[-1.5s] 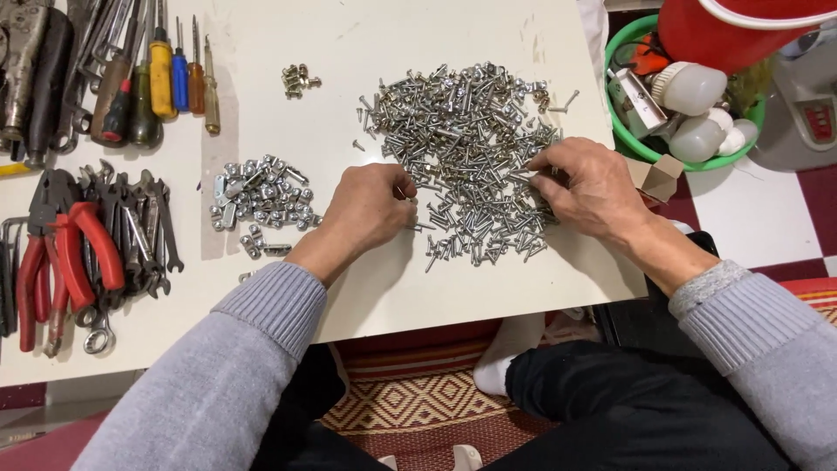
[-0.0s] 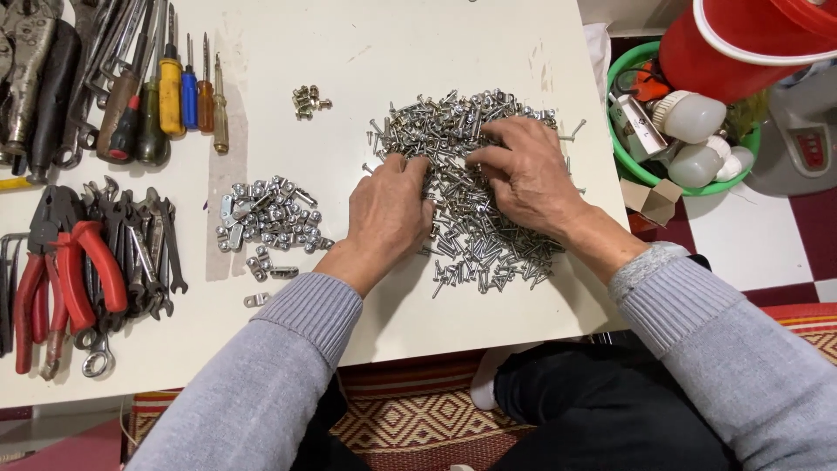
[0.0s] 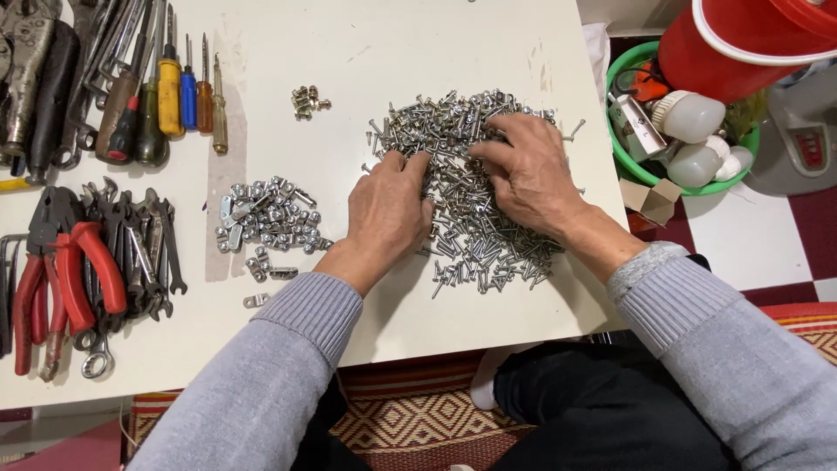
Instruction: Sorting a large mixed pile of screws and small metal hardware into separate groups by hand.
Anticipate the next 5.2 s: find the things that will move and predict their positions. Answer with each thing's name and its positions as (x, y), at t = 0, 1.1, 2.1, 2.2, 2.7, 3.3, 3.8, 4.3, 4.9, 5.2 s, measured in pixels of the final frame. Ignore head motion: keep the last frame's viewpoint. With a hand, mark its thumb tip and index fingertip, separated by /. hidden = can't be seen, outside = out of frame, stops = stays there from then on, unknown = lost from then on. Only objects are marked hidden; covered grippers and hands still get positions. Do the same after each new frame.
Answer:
left hand: (419, 199)/(420, 168) (431, 206)/(429, 178) (431, 169)/(438, 157) (429, 176)/(434, 162) (305, 203)/(304, 194) (341, 213)/(340, 201) (403, 227)/(402, 193) (424, 233)/(422, 210) (426, 220)/(429, 190) (424, 217)/(426, 193)
right hand: (490, 160)/(470, 157) (461, 144)/(464, 137) (445, 153)/(442, 138) (450, 147)/(441, 138) (490, 123)/(474, 108) (467, 144)/(471, 134) (444, 181)/(449, 171) (450, 171)/(457, 164) (444, 165)/(429, 154) (452, 168)/(434, 154)

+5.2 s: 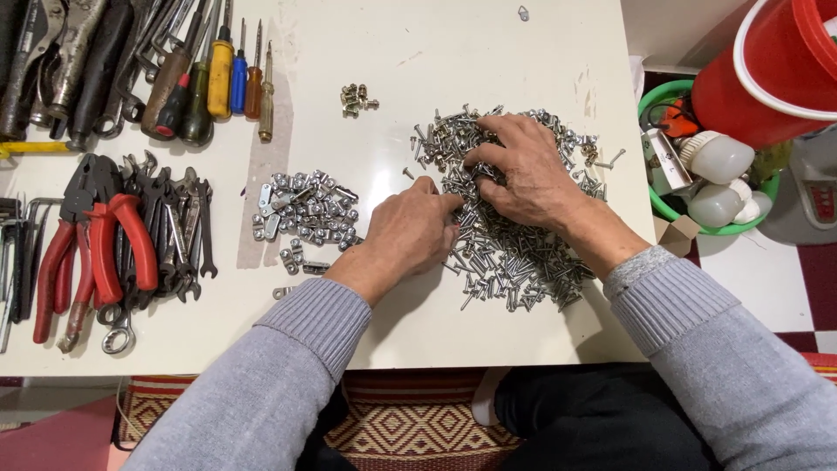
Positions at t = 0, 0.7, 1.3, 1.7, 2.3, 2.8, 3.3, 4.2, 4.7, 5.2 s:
left hand: (449, 226)/(453, 203) (447, 191)/(446, 175) (459, 191)/(472, 183) (451, 190)/(453, 189) (442, 207)/(444, 201) (446, 198)/(445, 187) (446, 194)/(447, 180) (347, 141)/(341, 131) (396, 148)/(386, 137) (430, 166)/(424, 151)
right hand: (483, 181)/(466, 165) (479, 178)/(479, 177) (494, 184)/(488, 185) (497, 187)/(492, 189) (478, 175)/(474, 167) (469, 183)/(478, 179) (472, 185)/(479, 180) (546, 147)/(546, 132) (511, 156)/(512, 150) (492, 153)/(501, 144)

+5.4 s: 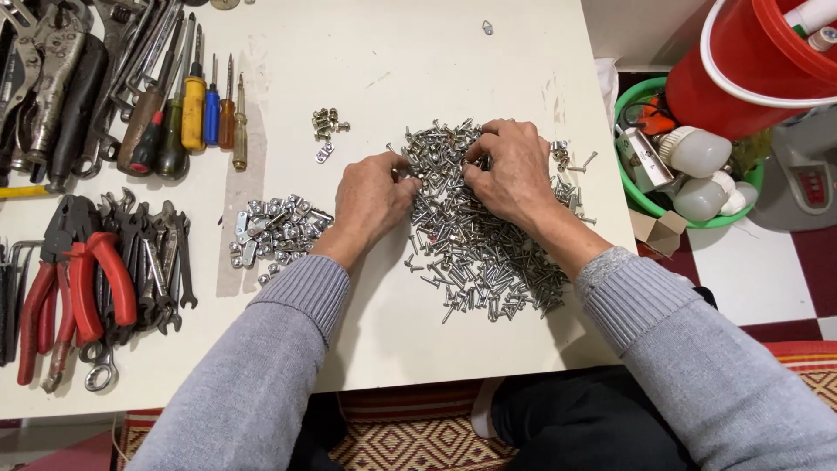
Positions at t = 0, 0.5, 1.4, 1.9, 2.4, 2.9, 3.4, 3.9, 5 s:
small silver metal bracket: hidden hidden hidden (443, 162) (388, 157) (340, 153) stops
left hand: (414, 183)/(405, 167) (424, 178)/(427, 167) (425, 189)/(426, 179) (438, 174)/(440, 151) (440, 178)/(442, 171) (329, 167)/(329, 165) (337, 162)/(331, 151) (422, 156)/(424, 152) (340, 159)/(338, 151)
right hand: (467, 169)/(469, 163) (471, 179)/(469, 172) (461, 152)/(458, 147) (463, 162)/(453, 157) (458, 167)/(447, 158) (472, 162)/(470, 157) (452, 169)/(461, 157) (462, 145)/(451, 142) (474, 170)/(471, 163)

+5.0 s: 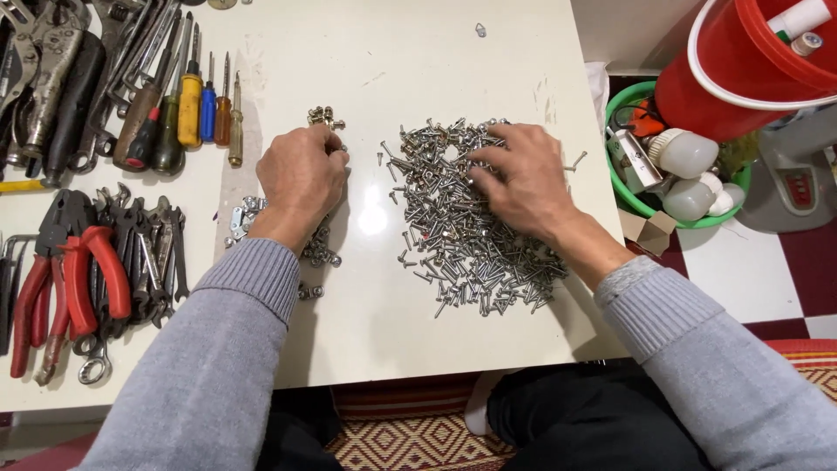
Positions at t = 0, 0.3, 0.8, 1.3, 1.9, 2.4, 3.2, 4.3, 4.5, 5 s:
left hand: (338, 156)/(336, 148) (336, 162)/(332, 154) (395, 180)/(392, 161) (424, 192)/(425, 171) (431, 199)/(434, 180) (430, 199)/(432, 180) (442, 165)/(439, 160) (302, 167)/(300, 163) (284, 177)/(278, 173) (344, 159)/(349, 157)
right hand: (473, 167)/(470, 160) (459, 189)/(459, 183) (502, 167)/(498, 146) (491, 144)/(487, 132) (472, 147)/(470, 133) (472, 139)/(464, 134) (440, 166)/(436, 151) (499, 150)/(494, 139) (496, 151)/(490, 144) (500, 156)/(495, 150)

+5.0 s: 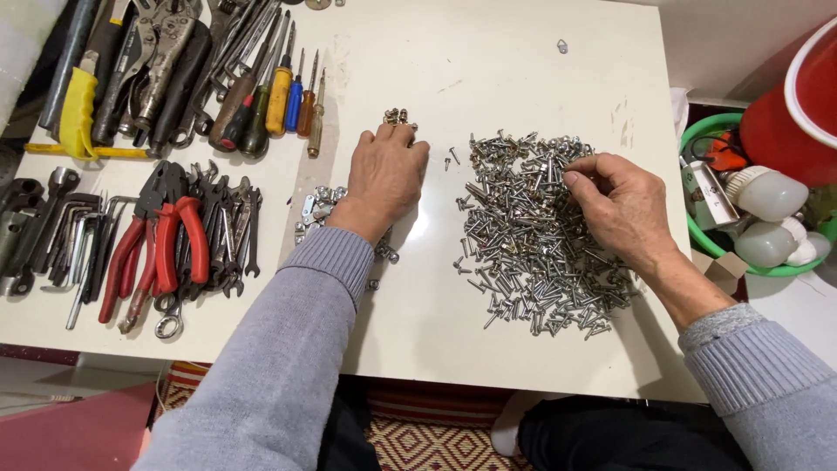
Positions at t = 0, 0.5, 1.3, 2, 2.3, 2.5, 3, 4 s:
left hand: (413, 161)/(417, 160) (371, 173)/(375, 164) (405, 170)/(402, 156) (434, 194)/(428, 177) (432, 195)/(430, 180) (439, 198)/(440, 183) (464, 225)/(469, 203) (482, 232)/(488, 210)
right hand: (573, 176)/(568, 170) (576, 178)/(572, 173) (606, 175)/(606, 165) (577, 178)/(581, 171) (582, 179)/(582, 175) (588, 174)/(586, 168) (570, 187)/(570, 182) (558, 186)/(558, 183)

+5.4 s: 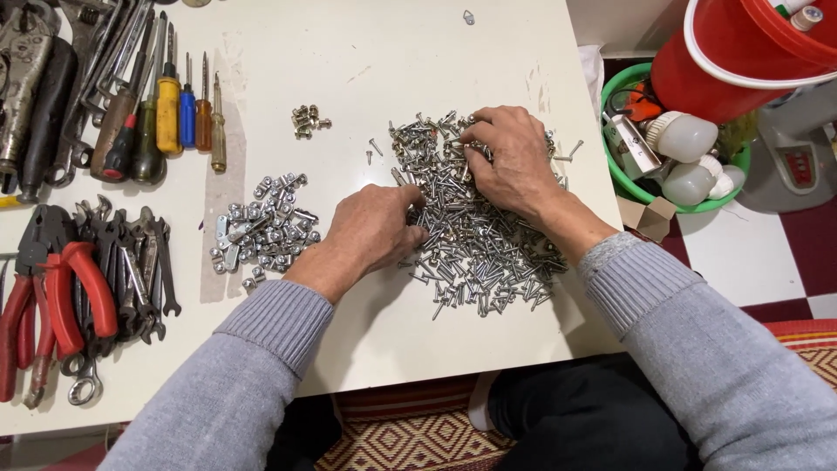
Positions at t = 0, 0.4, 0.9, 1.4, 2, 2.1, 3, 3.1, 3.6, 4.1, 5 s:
left hand: (418, 231)/(420, 209) (417, 233)/(419, 210) (418, 231)/(419, 209) (420, 234)/(419, 212) (419, 236)/(419, 213) (418, 237)/(419, 214) (434, 193)/(437, 182) (426, 200)/(428, 192) (284, 203)/(271, 201) (296, 210)/(285, 196) (350, 206)/(350, 185)
right hand: (470, 150)/(462, 146) (500, 147)/(501, 129) (518, 126)/(511, 118) (500, 137)/(497, 129) (494, 139)/(487, 126) (497, 133)/(487, 128) (443, 181)/(441, 179) (438, 187)/(437, 183) (500, 116)/(482, 104) (487, 126)/(476, 127) (455, 144)/(452, 125)

